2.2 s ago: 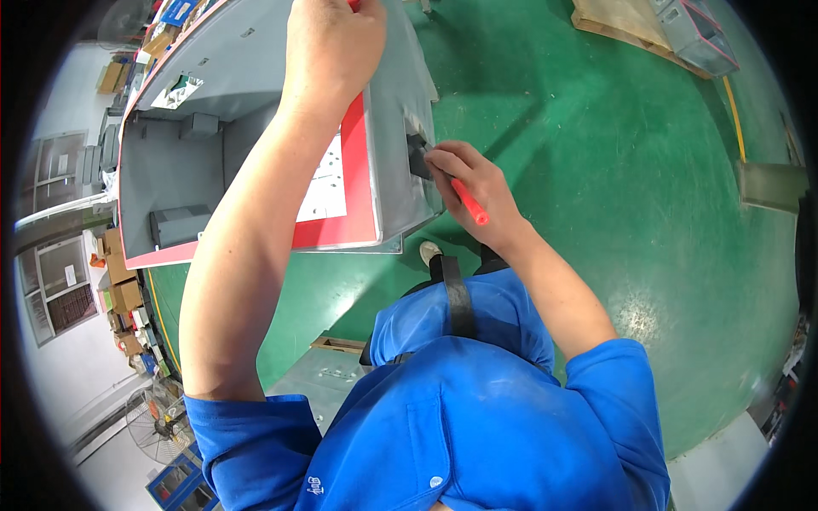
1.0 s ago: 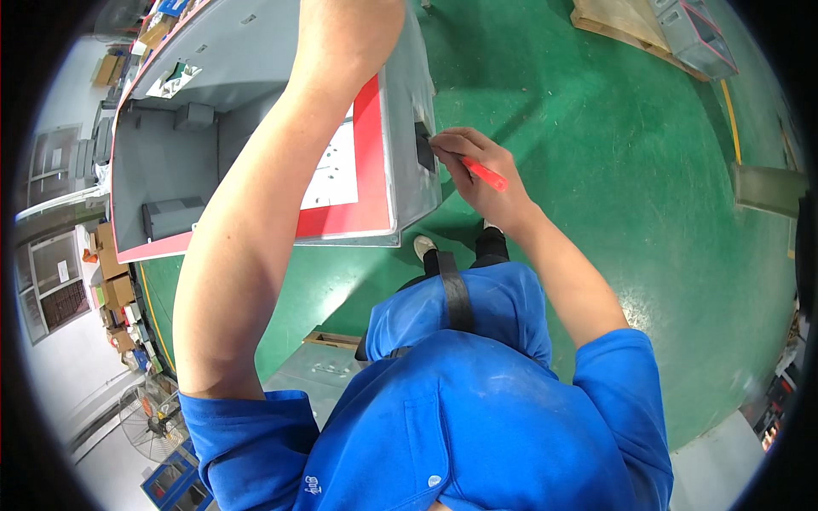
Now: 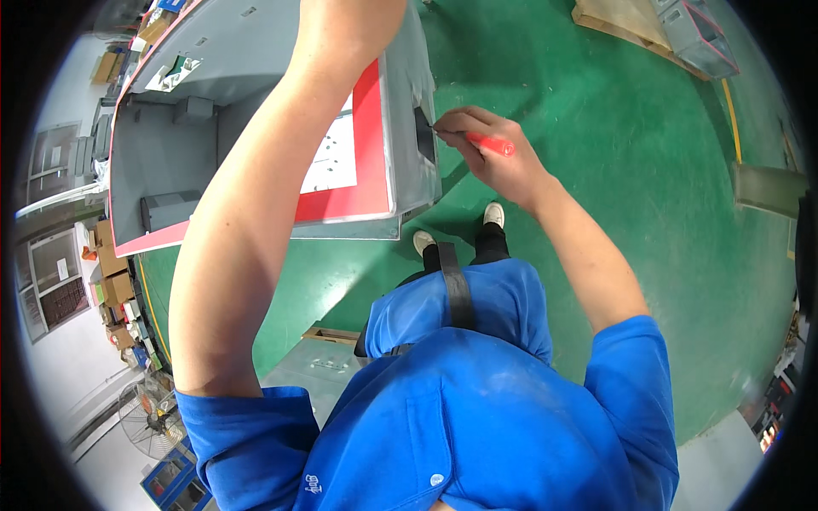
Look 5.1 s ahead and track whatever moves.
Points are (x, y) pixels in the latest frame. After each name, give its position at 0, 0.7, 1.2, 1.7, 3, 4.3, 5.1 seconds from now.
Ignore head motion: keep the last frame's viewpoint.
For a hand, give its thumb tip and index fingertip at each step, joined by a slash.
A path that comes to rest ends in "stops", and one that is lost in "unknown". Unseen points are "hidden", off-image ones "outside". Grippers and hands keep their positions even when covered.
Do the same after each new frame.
gray housing with red rim: (300, 112) (301, 116) (300, 115) (298, 112) (310, 107) (410, 39) (401, 42)
red-handled metal file: (470, 137) (465, 137) (465, 136) (463, 136) (473, 138) (499, 172) (485, 188)
right hand: (450, 139)/(441, 130) (445, 140)/(440, 133) (445, 138)/(441, 130) (442, 141)/(435, 132) (455, 150)/(454, 140) (473, 170)/(467, 158) (469, 182)/(455, 181)

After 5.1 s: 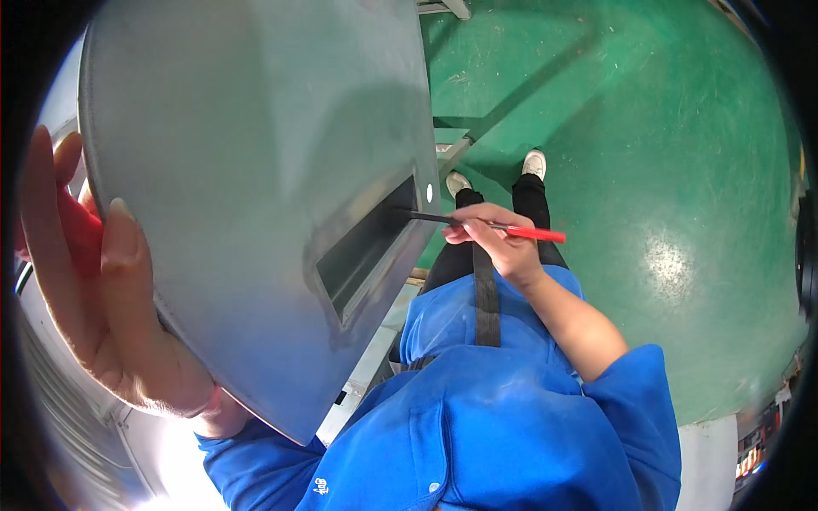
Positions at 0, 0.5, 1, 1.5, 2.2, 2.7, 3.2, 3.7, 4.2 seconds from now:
gray housing with red rim: (262, 192) (270, 179) (267, 182) (259, 192) (245, 213) (247, 215) (243, 214) (249, 201) (247, 207)
red-handled metal file: (492, 226) (482, 208) (491, 199) (486, 219) (514, 224) (512, 222) (510, 222) (505, 218) (515, 215)
red utility knife: (74, 233) (81, 186) (68, 177) (62, 213) (62, 245) (62, 243) (58, 245) (68, 226) (64, 237)
right hand: (472, 220)/(456, 212) (466, 209)/(451, 200) (475, 194)/(461, 186) (466, 219)/(453, 210) (495, 222)/(483, 213) (496, 221)/(483, 213) (493, 223)/(479, 214) (486, 219)/(473, 209) (497, 215)/(484, 207)

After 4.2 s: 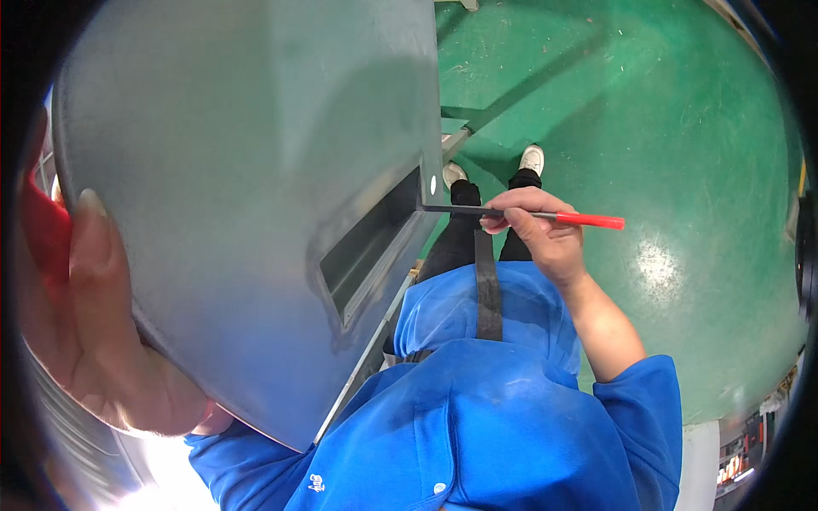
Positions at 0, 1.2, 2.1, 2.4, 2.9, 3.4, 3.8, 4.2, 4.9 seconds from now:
gray housing with red rim: (253, 194) (249, 225) (176, 200) (176, 200) (176, 200) hidden hidden hidden hidden
red-handled metal file: (527, 215) (551, 248) (713, 259) hidden (558, 149) (481, 192) (464, 207) (461, 214) (481, 208)
red utility knife: (46, 233) (53, 267) (109, 81) (147, 64) (532, 186) (485, 225) (472, 223) (478, 229) (504, 225)
right hand: (509, 213)/(496, 204) (519, 240)/(516, 227) (310, 330)/(310, 75) unknown

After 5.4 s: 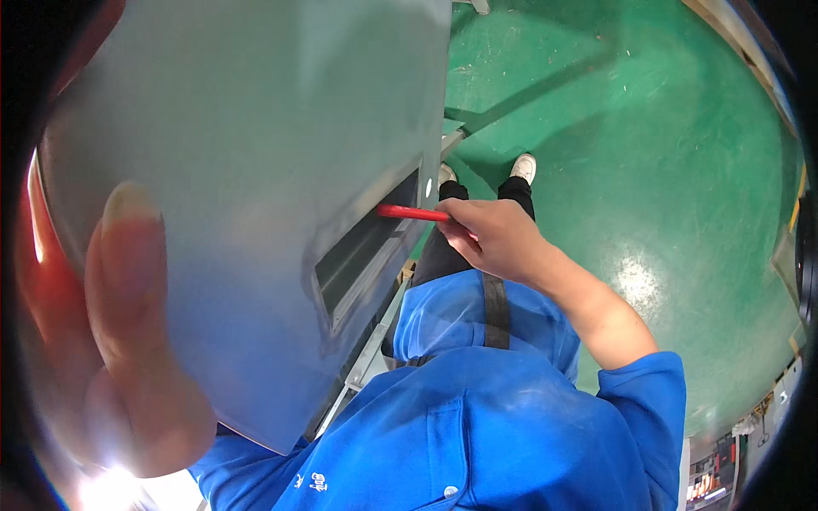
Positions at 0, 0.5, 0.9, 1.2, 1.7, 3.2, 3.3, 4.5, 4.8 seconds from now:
gray housing with red rim: hidden hidden hidden (266, 192) (280, 197) (201, 504) (201, 504) (178, 233) (180, 235)
red-handled metal file: (447, 217) (461, 214) (438, 217) (441, 203) (465, 208) (608, 352) (615, 322) (470, 324) (491, 332)
red utility knife: (470, 243) (485, 239) (455, 237) (459, 223) (478, 234) (170, 496) hidden (93, 255) (92, 246)
right hand: (446, 233)/(444, 223) (457, 227)/(455, 219) (435, 227)/(437, 220) (435, 219)/(442, 214) (447, 234)/(448, 220) (592, 415)/(504, 272) (589, 381)/(495, 252) (429, 317)/(383, 288) (452, 323)/(407, 291)

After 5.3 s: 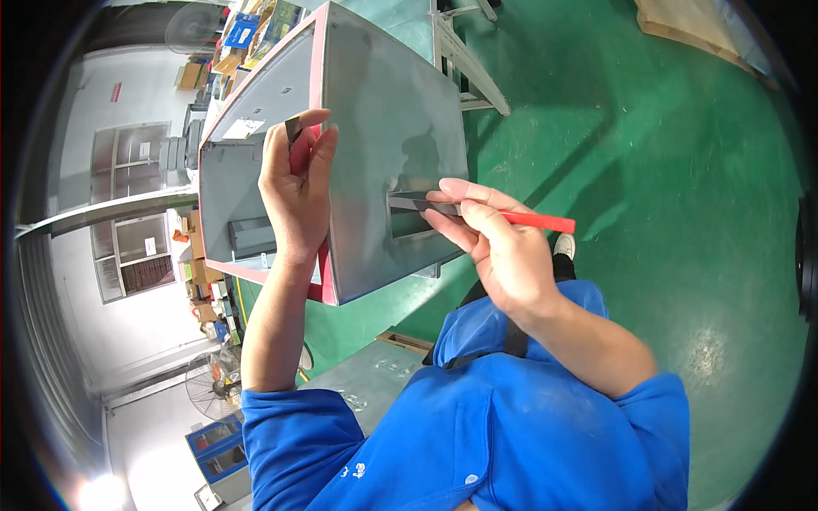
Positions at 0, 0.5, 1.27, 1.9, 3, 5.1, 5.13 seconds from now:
red-handled metal file: (483, 213) (477, 218) (471, 244) (477, 217) (471, 234) (435, 210) (435, 213)
right hand: (461, 199)/(437, 182) (448, 204)/(425, 193) (451, 236)/(427, 224) (451, 205)/(428, 192) (446, 229)/(424, 219) (412, 210)/(392, 201) (412, 210)/(392, 200)

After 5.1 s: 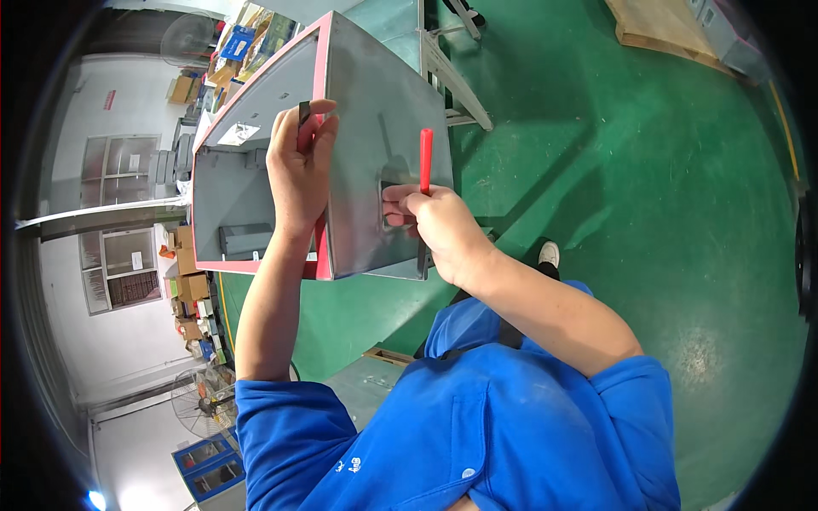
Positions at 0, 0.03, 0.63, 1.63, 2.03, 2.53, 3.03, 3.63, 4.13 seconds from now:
gray housing with red rim: (332, 160) (332, 160) (330, 160) (269, 186) (320, 169) (371, 162) (367, 156) (358, 155) (379, 149)
red-handled metal file: (424, 202) (424, 204) (431, 217) (432, 222) (526, 199) (526, 221) (527, 228) (483, 231) (441, 226)
red utility knife: (308, 130) (307, 131) (312, 129) (312, 134) (312, 136) (267, 145) (268, 144) (270, 143) (282, 142)
left hand: (329, 123)/(329, 109) (329, 122)/(329, 109) (332, 123)/(332, 109) (352, 125)/(347, 110) (333, 131)/(314, 104) (295, 134)/(282, 110) (290, 137)/(281, 113) (281, 144)/(286, 125) (307, 139)/(286, 116)
right hand: (403, 201)/(383, 195) (402, 201)/(384, 194) (412, 216)/(396, 205) (415, 194)/(398, 182) (532, 169)/(492, 166) (531, 201)/(495, 194) (529, 214)/(504, 209) (464, 223)/(452, 204) (423, 221)/(413, 209)

